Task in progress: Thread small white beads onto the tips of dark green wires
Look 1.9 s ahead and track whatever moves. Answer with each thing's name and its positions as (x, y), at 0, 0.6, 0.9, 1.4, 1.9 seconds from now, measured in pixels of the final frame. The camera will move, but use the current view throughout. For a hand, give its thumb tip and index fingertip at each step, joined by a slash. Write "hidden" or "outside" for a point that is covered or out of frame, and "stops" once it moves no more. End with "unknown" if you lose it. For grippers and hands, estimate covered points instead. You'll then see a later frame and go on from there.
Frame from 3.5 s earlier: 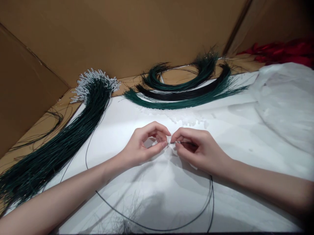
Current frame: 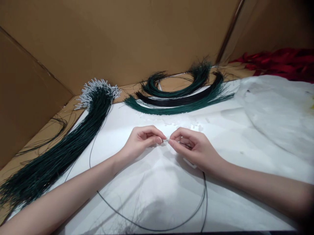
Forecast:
left hand: (164, 139)/(164, 139) (167, 146)/(163, 140) stops

